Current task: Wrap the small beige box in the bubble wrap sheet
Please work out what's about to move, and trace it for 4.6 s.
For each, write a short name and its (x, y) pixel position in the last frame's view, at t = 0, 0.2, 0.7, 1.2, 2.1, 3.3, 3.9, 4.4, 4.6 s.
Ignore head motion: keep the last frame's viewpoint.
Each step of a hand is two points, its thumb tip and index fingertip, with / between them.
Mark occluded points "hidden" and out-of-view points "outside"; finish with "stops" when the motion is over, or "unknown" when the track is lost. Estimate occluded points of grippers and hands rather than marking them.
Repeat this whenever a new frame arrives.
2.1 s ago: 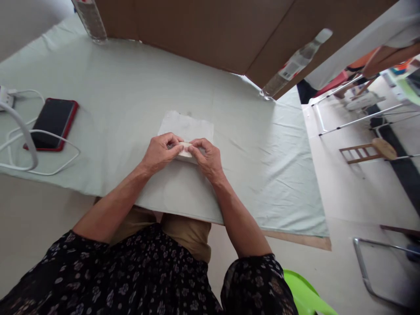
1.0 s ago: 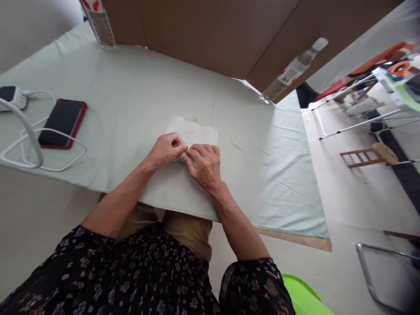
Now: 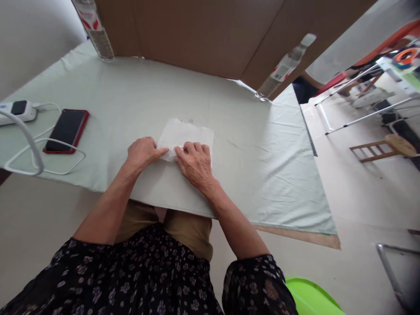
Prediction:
bubble wrap sheet: (186, 142) (188, 141) (194, 140) (195, 142) (195, 144) (190, 141) stops
left hand: (166, 150)/(155, 152) (164, 150)/(158, 153) (176, 151)/(181, 149) (182, 155)/(186, 153) (186, 155)/(187, 156) (188, 154)/(186, 150) (188, 155)/(192, 149) (187, 155)/(193, 149) (187, 154)/(189, 147)
right hand: (178, 156)/(177, 153) (177, 156)/(177, 152) (182, 157)/(182, 157) (188, 156)/(186, 157) (200, 150)/(209, 138) (197, 156)/(197, 135) (199, 142)/(196, 130) (188, 134)/(190, 133) (187, 133)/(190, 134)

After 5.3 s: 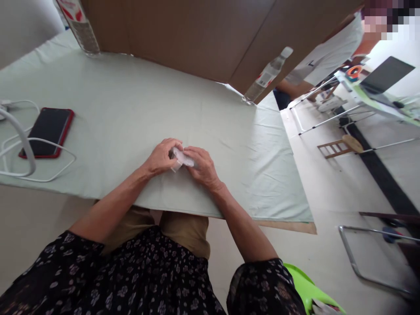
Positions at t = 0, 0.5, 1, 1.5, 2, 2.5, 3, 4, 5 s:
small beige box: (180, 161) (182, 159) (181, 158) (179, 160) (180, 158) (175, 148) stops
bubble wrap sheet: (184, 158) (181, 153) (181, 150) (179, 153) (179, 153) (175, 148) stops
left hand: (178, 158)/(182, 150) (181, 158)/(184, 144) (182, 154)/(183, 142) (179, 154)/(180, 142) (178, 152)/(179, 138) (173, 140)/(173, 136) (169, 139)/(173, 138) (168, 139)/(172, 138) (167, 141)/(169, 133)
right hand: (185, 161)/(180, 153) (185, 145)/(187, 154) (182, 154)/(182, 145) (180, 152)/(180, 150) (175, 135)/(179, 139) (176, 139)/(174, 139) (177, 150)/(176, 141) (172, 156)/(175, 135) (171, 155)/(175, 133)

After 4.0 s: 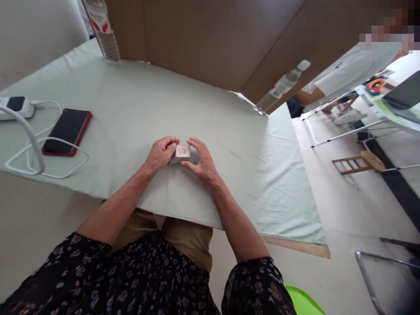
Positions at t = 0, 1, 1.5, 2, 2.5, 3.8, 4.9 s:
small beige box: (182, 153) (183, 154) (185, 154) (182, 154) (185, 161) (180, 167) (189, 162)
left hand: (177, 145)/(180, 144) (176, 147)/(178, 139) (173, 147)/(177, 140) (175, 147)/(179, 142) (175, 144)/(179, 142) (179, 141)/(182, 144) (168, 147)/(165, 139)
right hand: (179, 162)/(184, 142) (178, 161)/(184, 139) (193, 152)/(191, 148) (186, 150)/(183, 155) (195, 132)/(192, 136) (190, 154)/(192, 158) (206, 152)/(206, 151)

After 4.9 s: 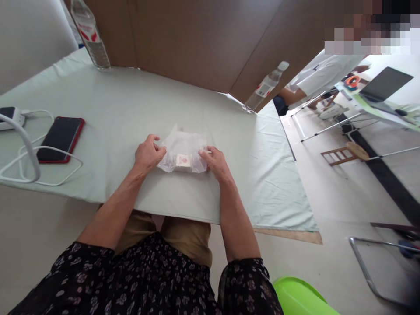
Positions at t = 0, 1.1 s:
small beige box: (184, 162) (242, 187)
bubble wrap sheet: (183, 152) (243, 175)
left hand: (162, 148)/(159, 140) (220, 173)/(221, 164)
right hand: (199, 151)/(199, 150) (262, 186)/(256, 182)

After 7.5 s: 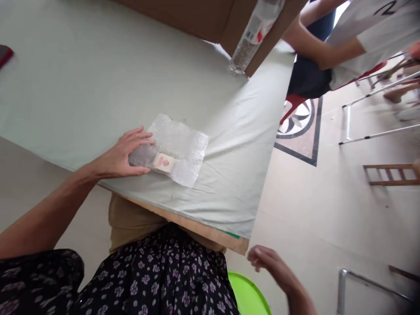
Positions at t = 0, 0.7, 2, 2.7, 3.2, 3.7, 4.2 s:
small beige box: (165, 164) (178, 168) (204, 183) (204, 183) (204, 183) (204, 183) (252, 145)
bubble wrap sheet: (173, 151) (177, 151) (201, 166) (200, 176) (201, 161) stops
left hand: (150, 166)/(154, 144) (172, 174)/(176, 163) (180, 189)/(183, 189) (170, 167)/(173, 155) (171, 157)/(170, 147) (188, 185)/(194, 157) (181, 184)/(187, 163)
right hand: (262, 237)/(258, 247) (216, 169)/(215, 153) (220, 189)/(212, 179) (221, 160)/(219, 143) (235, 152)/(235, 141) (205, 176)/(203, 157) (242, 152)/(250, 138)

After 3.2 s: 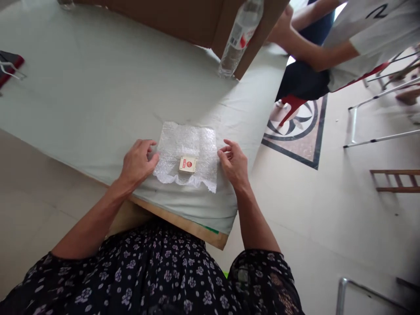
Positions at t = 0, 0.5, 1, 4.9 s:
small beige box: (188, 164) (188, 164) (231, 144) (236, 148)
left hand: (158, 154)/(157, 145) (173, 180)/(179, 154) (167, 180)/(173, 160) unknown
right hand: (218, 151)/(220, 141) (188, 173)/(188, 154) (226, 150)/(234, 138) (257, 164)/(272, 155)

